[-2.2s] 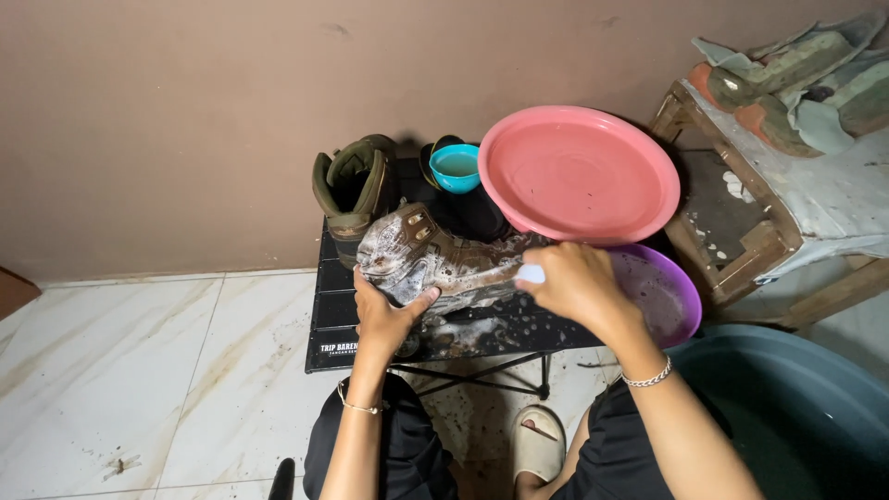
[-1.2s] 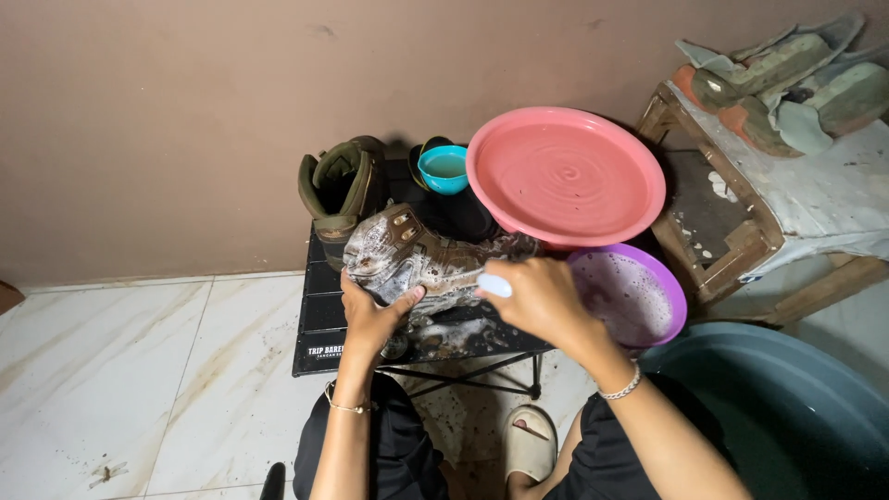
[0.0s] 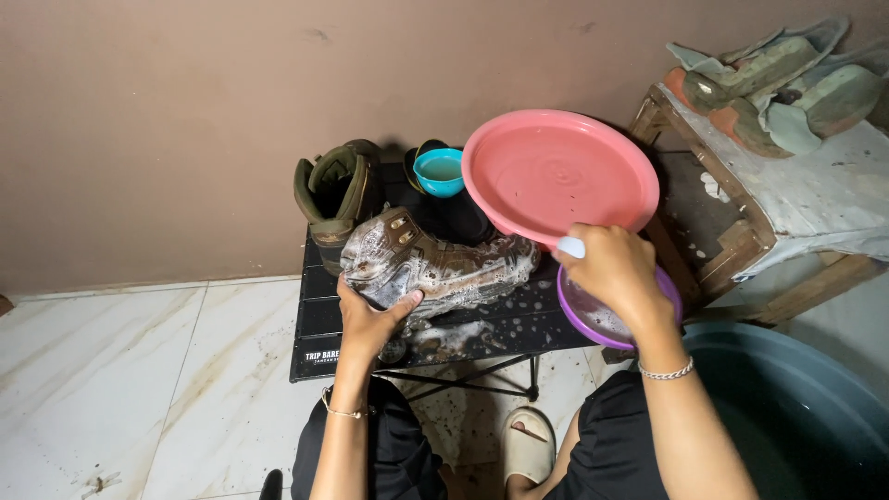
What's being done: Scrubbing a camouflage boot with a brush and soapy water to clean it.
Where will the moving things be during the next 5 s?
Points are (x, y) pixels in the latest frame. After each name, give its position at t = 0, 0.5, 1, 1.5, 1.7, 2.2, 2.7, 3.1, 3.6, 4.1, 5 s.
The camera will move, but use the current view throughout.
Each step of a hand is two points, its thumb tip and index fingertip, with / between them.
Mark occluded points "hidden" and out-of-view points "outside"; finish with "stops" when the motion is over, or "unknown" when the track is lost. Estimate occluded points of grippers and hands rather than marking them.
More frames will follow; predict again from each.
pale blue scrub brush: (574, 249) (492, 281) (461, 298) (464, 281) (475, 278) (473, 273) (434, 298) (436, 306) (444, 296) (448, 277) (427, 293)
left hand: (418, 297)/(342, 276) (419, 297)/(345, 277) (417, 298)/(346, 276) (419, 303)/(347, 279) (430, 319)/(351, 278) (423, 293)/(354, 274) (409, 278)/(364, 281) (409, 272)/(363, 275) (402, 272)/(367, 281) (401, 267)/(365, 278) (396, 263)/(373, 260)
right hand: (558, 260)/(567, 253) (486, 290)/(493, 287) (452, 307)/(453, 300) (452, 291)/(462, 286) (463, 288)/(472, 283) (458, 278)/(472, 274) (423, 307)/(427, 303) (426, 314)/(431, 309) (435, 306)/(439, 303) (437, 285)/(451, 282) (422, 301)/(420, 284)

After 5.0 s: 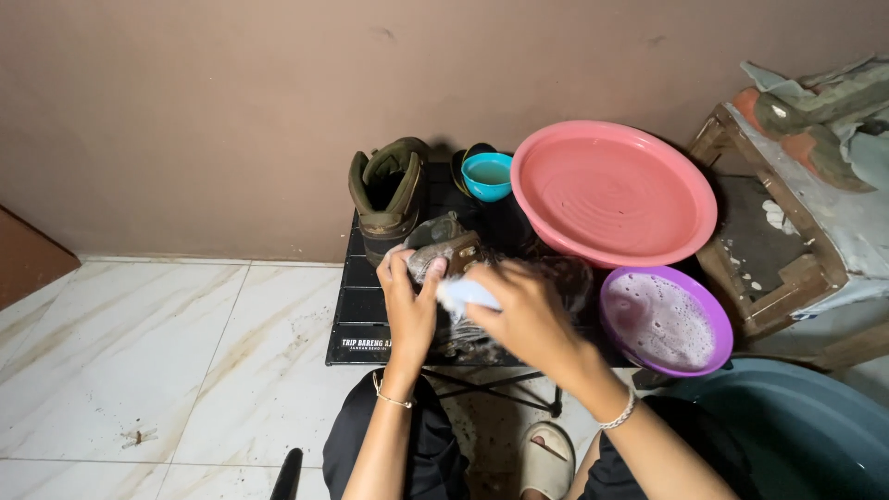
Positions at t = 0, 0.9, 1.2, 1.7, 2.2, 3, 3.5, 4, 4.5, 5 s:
soapy camouflage boot: (464, 264) (488, 280) (487, 283) (449, 252) (465, 259) (452, 269) (464, 267) (477, 280) (486, 283) (493, 287)
pale blue scrub brush: (471, 293) (648, 302) (603, 258) (485, 271) (471, 294) (481, 266) (479, 291) (520, 284) (552, 275) (651, 317)
left hand: (442, 260)/(419, 255) (433, 256)/(419, 271) (436, 263)/(421, 274) (433, 263)/(419, 278) (434, 264)/(420, 278) (434, 266)/(420, 274) (432, 258)/(418, 267) (433, 260)/(418, 268) (430, 261)/(416, 270) (447, 275)/(437, 268)
right hand: (466, 300)/(466, 283) (628, 290)/(645, 283) (588, 265)/(596, 257) (463, 318)/(459, 315) (451, 340)/(456, 342) (459, 277)/(470, 282) (463, 289)/(467, 305) (506, 291)/(520, 298) (539, 278)/(554, 285) (626, 312)/(639, 306)

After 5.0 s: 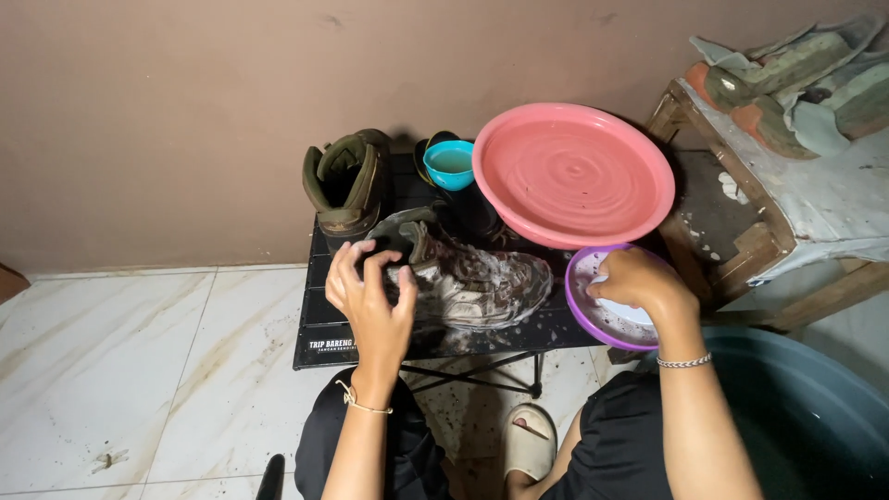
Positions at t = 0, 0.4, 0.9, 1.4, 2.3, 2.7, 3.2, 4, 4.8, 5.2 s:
pale blue scrub brush: (615, 296) (499, 262) (473, 267) (480, 274) (485, 274) (502, 260) (482, 274) (487, 256) (491, 274) (501, 240)
left hand: (408, 271)/(397, 264) (442, 267)/(418, 273) (437, 260)/(418, 271) (430, 249)/(426, 261) (436, 245)/(433, 255) (449, 276)/(460, 239) (455, 284)/(456, 233) (447, 256)/(430, 267) (446, 259)/(433, 276) (441, 249)/(405, 237)
right hand: (591, 294)/(604, 286) (484, 263)/(488, 262) (454, 270)/(472, 278) (472, 279)/(477, 284) (474, 278)/(488, 287) (490, 260)/(498, 270) (467, 276)/(484, 288) (470, 277)/(484, 289) (473, 280)/(492, 294) (486, 243)/(495, 268)

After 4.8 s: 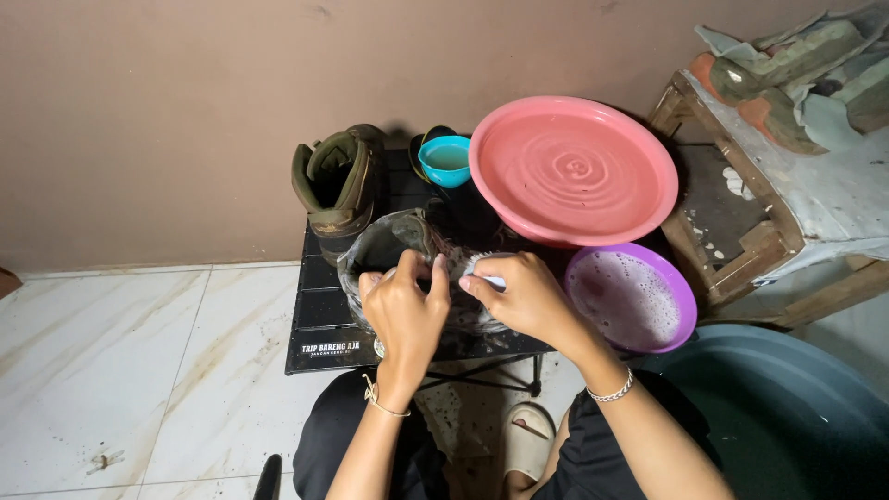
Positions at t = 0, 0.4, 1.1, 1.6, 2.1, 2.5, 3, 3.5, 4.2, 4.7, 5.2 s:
soapy camouflage boot: (456, 294) (454, 283) (446, 286) (449, 285) (454, 284) (451, 283) (431, 291) (425, 288) (438, 293) (438, 289) (440, 286)
pale blue scrub brush: (486, 275) (496, 241) (473, 262) (474, 257) (576, 257) (595, 256) (458, 272) (454, 257) (471, 259) (472, 255) (496, 261)
left hand: (440, 260)/(427, 278) (434, 250)/(397, 237) (419, 270)/(415, 253) (423, 271)/(415, 253) (398, 271)/(393, 282) (425, 282)/(391, 255) (416, 295)/(393, 320) (406, 295)/(396, 270) (406, 293)/(411, 275) (403, 294)/(410, 284) (395, 286)/(400, 267)
right hand: (468, 282)/(487, 296) (480, 244)/(490, 270) (462, 263)/(482, 279) (459, 258)/(477, 276) (565, 246)/(576, 258) (579, 264)/(593, 263) (449, 281)/(459, 283) (439, 261)/(459, 274) (463, 255)/(482, 270) (461, 259)/(475, 271) (486, 263)/(498, 274)

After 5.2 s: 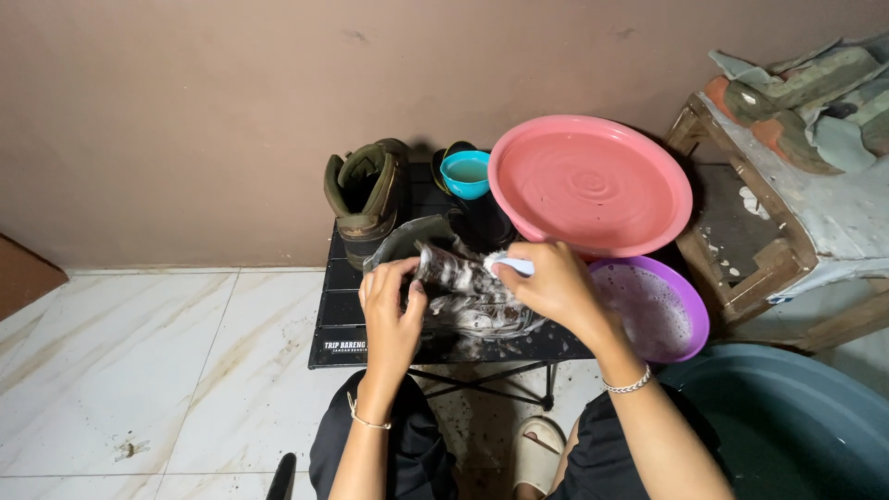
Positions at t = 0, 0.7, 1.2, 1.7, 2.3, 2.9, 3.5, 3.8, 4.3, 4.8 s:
soapy camouflage boot: (458, 286) (464, 287) (460, 277) (454, 268) (454, 261) (451, 268) (452, 266) (451, 264) (457, 262) (456, 268)
pale blue scrub brush: (511, 265) (565, 260) (494, 304) (510, 266) (466, 294) (482, 281) (450, 307) (466, 293) (462, 301) (484, 292)
left hand: (416, 285)/(422, 267) (442, 305)/(389, 274) (436, 287)/(376, 268) (439, 255)/(373, 238) stops
right hand: (502, 266)/(513, 277) (550, 267)/(555, 262) (486, 313)/(486, 315) (497, 269)/(512, 271) (455, 298)/(456, 294) (479, 287)/(488, 283) (443, 313)/(447, 307) (462, 306)/(464, 296) (455, 309)/(455, 301) (476, 299)/(479, 295)

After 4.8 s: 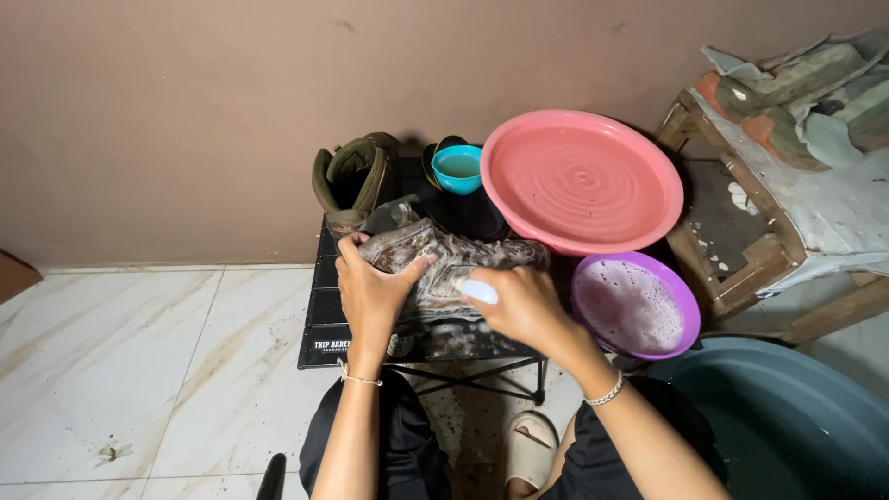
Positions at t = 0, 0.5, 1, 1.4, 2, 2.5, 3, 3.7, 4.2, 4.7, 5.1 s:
soapy camouflage boot: (450, 267) (453, 268) (449, 267) (447, 270) (450, 260) (443, 266) (448, 268) (456, 273) (453, 280) (455, 281) (455, 289)
pale blue scrub brush: (478, 290) (607, 297) (486, 275) (483, 274) (442, 301) (469, 286) (499, 264) (532, 251) (493, 275) (532, 257) (504, 249)
left hand: (434, 260)/(365, 241) (433, 259)/(365, 240) (432, 262)/(366, 245) (433, 264)/(367, 248) (433, 262)/(366, 246) (433, 263)/(368, 249) (434, 261)/(367, 246) (437, 275)/(369, 258) (431, 292)/(371, 259) (429, 295)/(376, 275) (436, 287)/(380, 279)
right hand: (471, 298)/(473, 294) (588, 285)/(597, 275) (479, 282)/(487, 276) (470, 280)/(482, 278) (430, 301)/(433, 300) (458, 292)/(467, 287) (487, 270)/(503, 266) (521, 258)/(531, 256) (478, 284)/(487, 280) (520, 241)/(531, 240) (475, 291)/(489, 244)

